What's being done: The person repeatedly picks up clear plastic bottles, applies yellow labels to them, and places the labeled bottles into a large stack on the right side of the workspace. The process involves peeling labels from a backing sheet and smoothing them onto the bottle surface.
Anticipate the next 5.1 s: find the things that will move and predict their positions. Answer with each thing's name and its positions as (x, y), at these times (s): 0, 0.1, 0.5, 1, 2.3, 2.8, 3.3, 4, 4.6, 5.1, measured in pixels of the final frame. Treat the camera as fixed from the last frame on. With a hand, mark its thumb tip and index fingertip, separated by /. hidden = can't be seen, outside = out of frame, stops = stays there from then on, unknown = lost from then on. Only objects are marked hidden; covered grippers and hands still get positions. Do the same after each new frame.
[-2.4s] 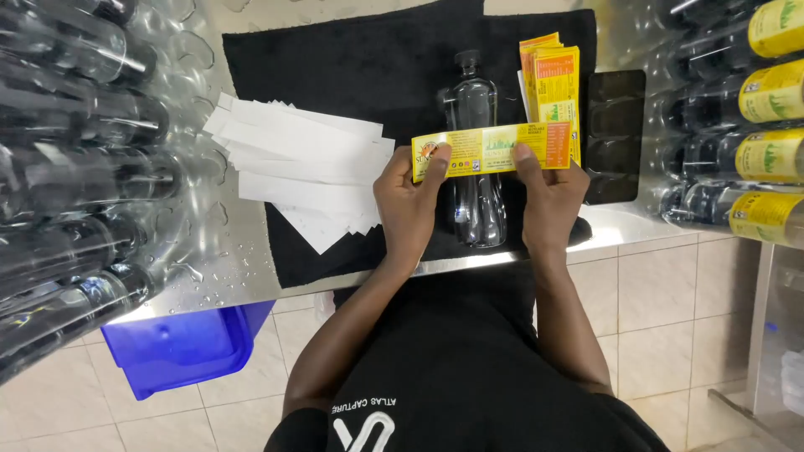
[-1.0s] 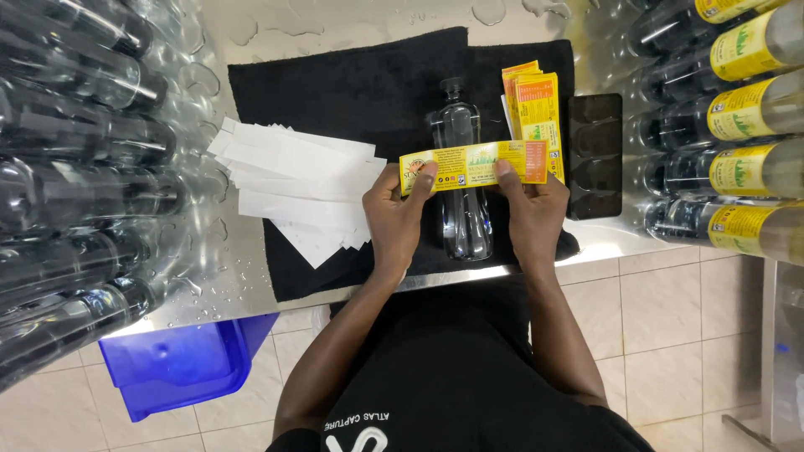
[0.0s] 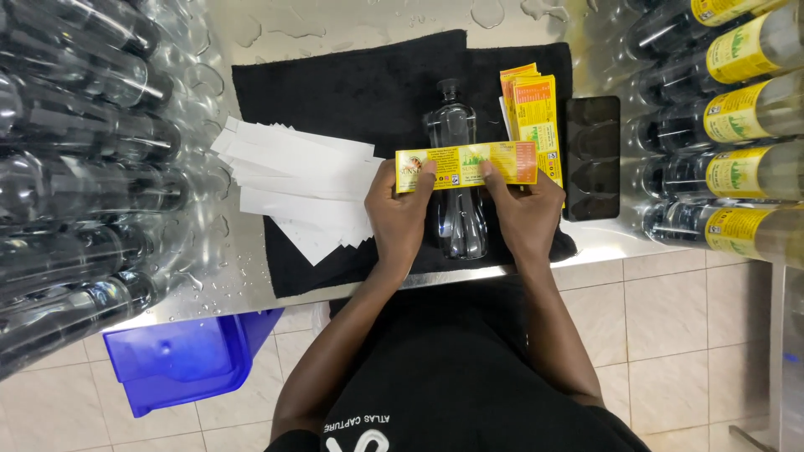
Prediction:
clear plastic bottle with black cap: (457, 173) (457, 173) (457, 173) (457, 173) (557, 191) (492, 226) (482, 224) (476, 237) (511, 239) (509, 252)
yellow label: (466, 166) (465, 164) (462, 166) (469, 165) (553, 256) (506, 251) (498, 240) (489, 252) (507, 241) (508, 254)
left hand: (438, 165)/(426, 169) (448, 164)/(429, 166) (457, 149)/(419, 148) (459, 161)/(429, 161) (543, 338)/(542, 297) (479, 294)/(492, 203) (443, 284)/(495, 161) (454, 285)/(486, 147) (456, 200)/(522, 143) (470, 237)/(531, 141)
right hand: (482, 163)/(494, 166) (480, 164)/(494, 164) (465, 173)/(489, 165) (468, 203)/(494, 175) (500, 263)/(552, 217) (484, 250)/(554, 228) (490, 241)/(534, 216) (478, 270)/(511, 237) (592, 306)/(485, 289) (570, 319)/(482, 310)

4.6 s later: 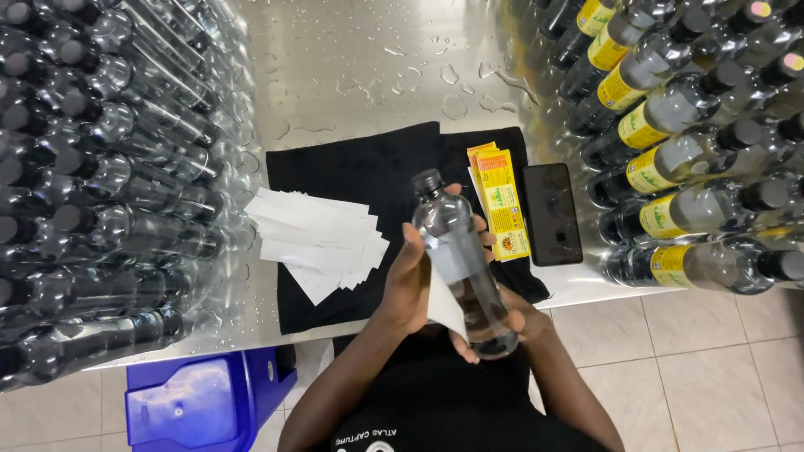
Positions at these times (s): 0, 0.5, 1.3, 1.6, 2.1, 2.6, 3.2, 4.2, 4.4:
yellow label: (452, 264) (455, 275) (476, 277) (465, 277) (465, 278) (468, 288) (464, 282) stops
left hand: (403, 227)/(458, 192) (415, 254)/(468, 191) (479, 272)/(480, 239) (450, 262)/(479, 217) (446, 265)/(481, 225) (485, 309)/(494, 250) (486, 295)/(492, 260) (464, 269)/(475, 228) (450, 278)/(480, 235)
right hand: (527, 318)/(445, 311) (512, 331)/(444, 329) (522, 309)/(451, 313) (500, 323)/(455, 304) (487, 327)/(451, 300) (486, 340)/(459, 318) (471, 336)/(457, 327) (458, 327)/(461, 280) (462, 326)/(463, 279)

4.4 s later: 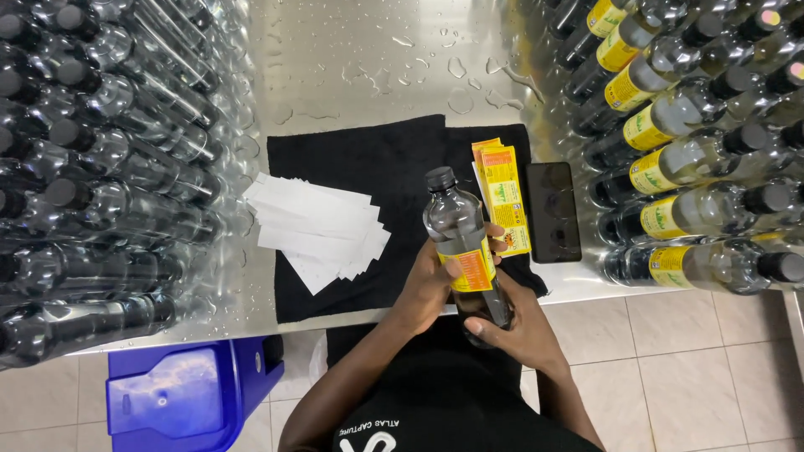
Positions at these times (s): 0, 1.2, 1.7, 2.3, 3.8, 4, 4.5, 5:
clear plastic bottle with black cap: (466, 256) (452, 246) (450, 247) (448, 251) (433, 303) (433, 289) (440, 259) (462, 244)
yellow label: (469, 267) (455, 254) (455, 260) (450, 266) (433, 304) (433, 291) (440, 261) (462, 249)
left hand: (461, 266)/(489, 225) (462, 255)/(443, 209) (470, 274)/(442, 210) (455, 261)/(458, 224) (439, 338)/(419, 268) (429, 312)/(422, 248) (439, 268)/(436, 220) (487, 289)/(474, 215)
right hand: (466, 318)/(466, 271) (476, 252)/(480, 255) (479, 276)/(497, 248) (458, 315)/(472, 250) (452, 359)/(501, 283) (451, 344)/(502, 275) (454, 315)/(507, 256) (472, 302)/(546, 242)

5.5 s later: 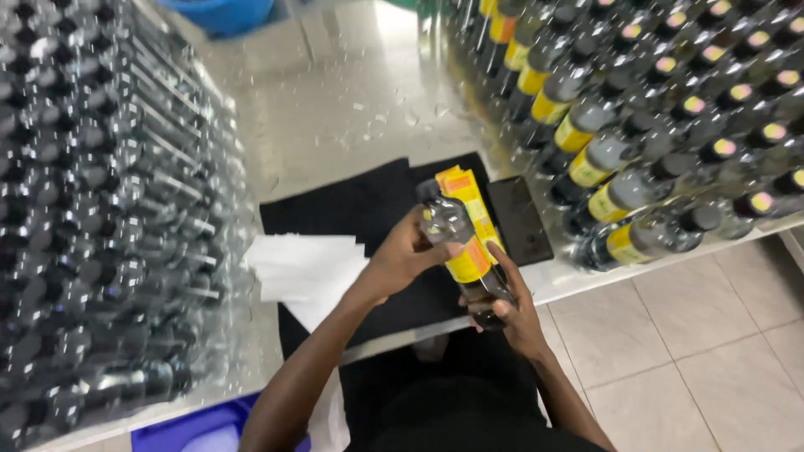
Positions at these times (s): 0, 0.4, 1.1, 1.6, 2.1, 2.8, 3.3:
clear plastic bottle with black cap: (467, 257) (450, 38) outside outside hidden hidden hidden
yellow label: (469, 261) (453, 56) outside hidden hidden hidden hidden
clear plastic bottle with black cap: hidden hidden hidden hidden hidden (159, 275) (360, 250)
left hand: (460, 250)/(453, 216) (468, 36)/outside outside outside (416, 108)/(405, 79) (192, 274)/(136, 298) (382, 265)/(330, 251)
right hand: (500, 306)/(493, 244) (527, 261)/(556, 236) (541, 251)/(568, 234) (547, 249)/(570, 233) (527, 256)/(554, 242) (518, 271)/(545, 252) (396, 319)/(405, 270)

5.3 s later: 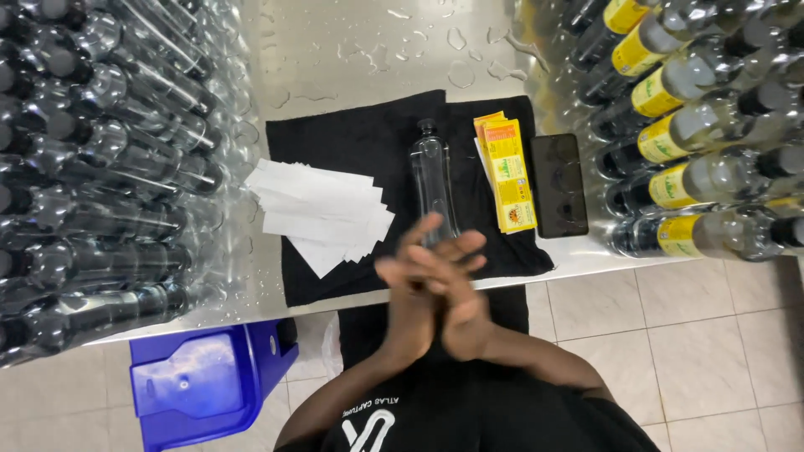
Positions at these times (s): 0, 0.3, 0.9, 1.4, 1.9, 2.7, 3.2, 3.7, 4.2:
yellow label: (509, 175) (509, 175) (509, 175) (509, 175) (509, 175) (509, 175) (509, 175) (509, 175) (532, 204)
left hand: (409, 278)/(393, 261) (387, 341)/(408, 251) (359, 305)/(389, 205) (344, 263)/(391, 263) (373, 276)/(435, 219) (459, 375)/(478, 364) (463, 324)/(497, 310) (448, 258)/(430, 216) (442, 246)/(439, 215)
right hand: (415, 331)/(376, 282) (397, 367)/(395, 266) (422, 352)/(410, 303) (416, 378)/(382, 305) (464, 304)/(447, 286) (424, 423)/(379, 346) (503, 269)/(487, 275) (521, 241)/(502, 213) (588, 241)/(592, 234)

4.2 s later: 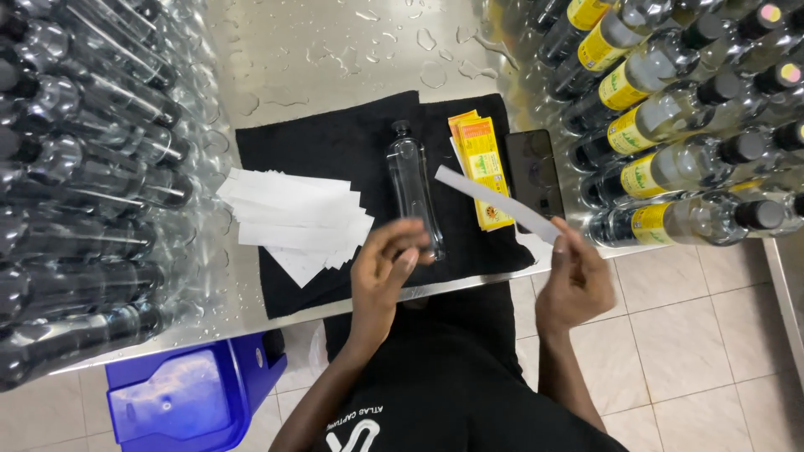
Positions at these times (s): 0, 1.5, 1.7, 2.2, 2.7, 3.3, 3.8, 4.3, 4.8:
yellow label: (505, 205) (460, 283) (474, 288) (408, 253) (465, 228) (448, 221) (404, 228) (490, 198) (387, 242)
white backing strip: (505, 205) (461, 282) (474, 287) (408, 253) (457, 259) (451, 224) (351, 215) (253, 210) (263, 200)
left hand: (414, 253)/(410, 222) (452, 285)/(450, 270) (451, 284)/(449, 270) (384, 232)/(367, 205) (414, 246)/(416, 228) (443, 263)/(455, 227) (304, 192)/(349, 200) (187, 204)/(182, 191) (344, 225)/(368, 216)
right hand: (560, 240)/(563, 232) (454, 289)/(461, 270) (485, 274)/(486, 266) (497, 295)/(483, 291) (514, 222)/(512, 217) (459, 259)/(460, 248) (464, 252)/(464, 243) (544, 237)/(544, 237) (428, 294)/(421, 270)

